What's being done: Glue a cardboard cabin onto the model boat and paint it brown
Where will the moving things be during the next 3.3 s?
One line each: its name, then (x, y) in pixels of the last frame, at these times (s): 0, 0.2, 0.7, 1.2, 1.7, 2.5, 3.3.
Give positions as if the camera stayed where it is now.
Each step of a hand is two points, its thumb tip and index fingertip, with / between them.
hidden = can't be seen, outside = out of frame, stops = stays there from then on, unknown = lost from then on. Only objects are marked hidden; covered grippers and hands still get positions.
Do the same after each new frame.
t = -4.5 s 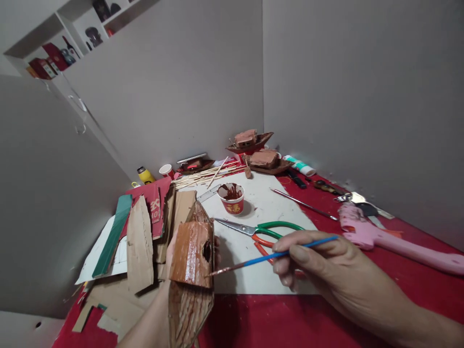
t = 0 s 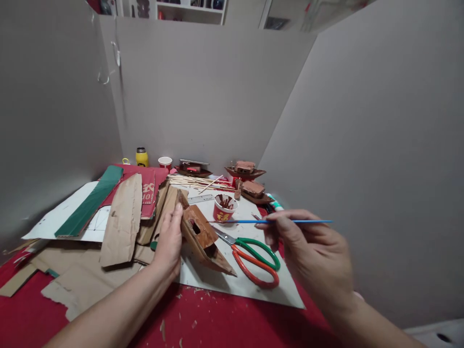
blue paintbrush: (270, 221) (254, 228) (250, 237) (246, 246) (250, 243) (267, 259) (253, 283)
right hand: (276, 218)/(268, 219) (255, 227)/(248, 227) (248, 239)/(243, 236) (242, 250)/(234, 244) (246, 248)/(239, 240) (258, 260)/(251, 257) (245, 274)/(232, 279)

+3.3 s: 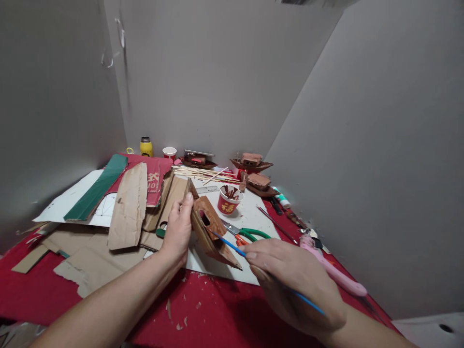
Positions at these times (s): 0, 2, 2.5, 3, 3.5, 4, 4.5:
brown cardboard model boat: (210, 226) (209, 254) (209, 250) (210, 236) (221, 254) stops
blue paintbrush: (261, 268) hidden (347, 214) (337, 206) (303, 164) (249, 181) (258, 167)
left hand: (192, 195)/(194, 195) (197, 208)/(200, 213) (209, 206)/(208, 204) (200, 200)/(193, 200) (196, 214)/(191, 215) (190, 213)/(183, 211) (184, 211)/(178, 209)

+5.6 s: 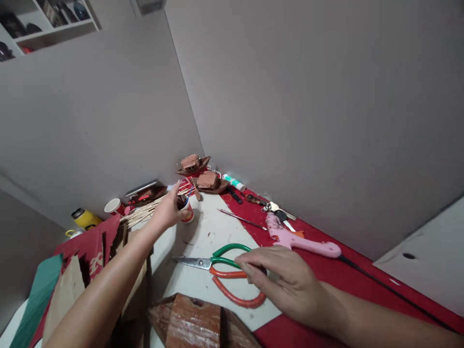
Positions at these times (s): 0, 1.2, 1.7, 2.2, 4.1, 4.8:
tan cardboard strip with green and red back: (67, 295) outside outside outside hidden hidden
left hand: (188, 214)/(181, 183) (86, 277)/(71, 265) (21, 293)/(48, 272) (74, 305)/(132, 301) unknown

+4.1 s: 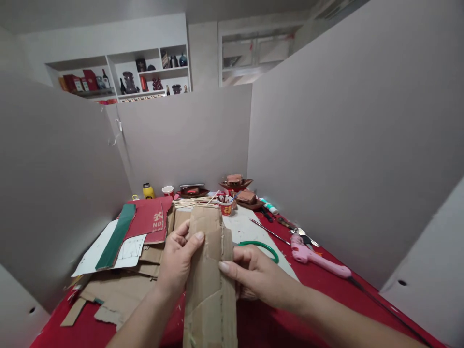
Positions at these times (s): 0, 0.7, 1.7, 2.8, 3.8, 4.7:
tan cardboard strip with green and red back: (210, 280) (218, 297) (206, 247) (188, 223) (174, 196) (189, 190)
scissors with green and orange handles: (243, 246) (243, 246) (243, 246) (257, 227) (249, 223) (247, 232)
left hand: (207, 231)/(206, 218) (215, 279)/(221, 267) (210, 255)/(209, 248) (183, 221)/(186, 217) (195, 204)/(190, 195) (219, 198)/(213, 197)

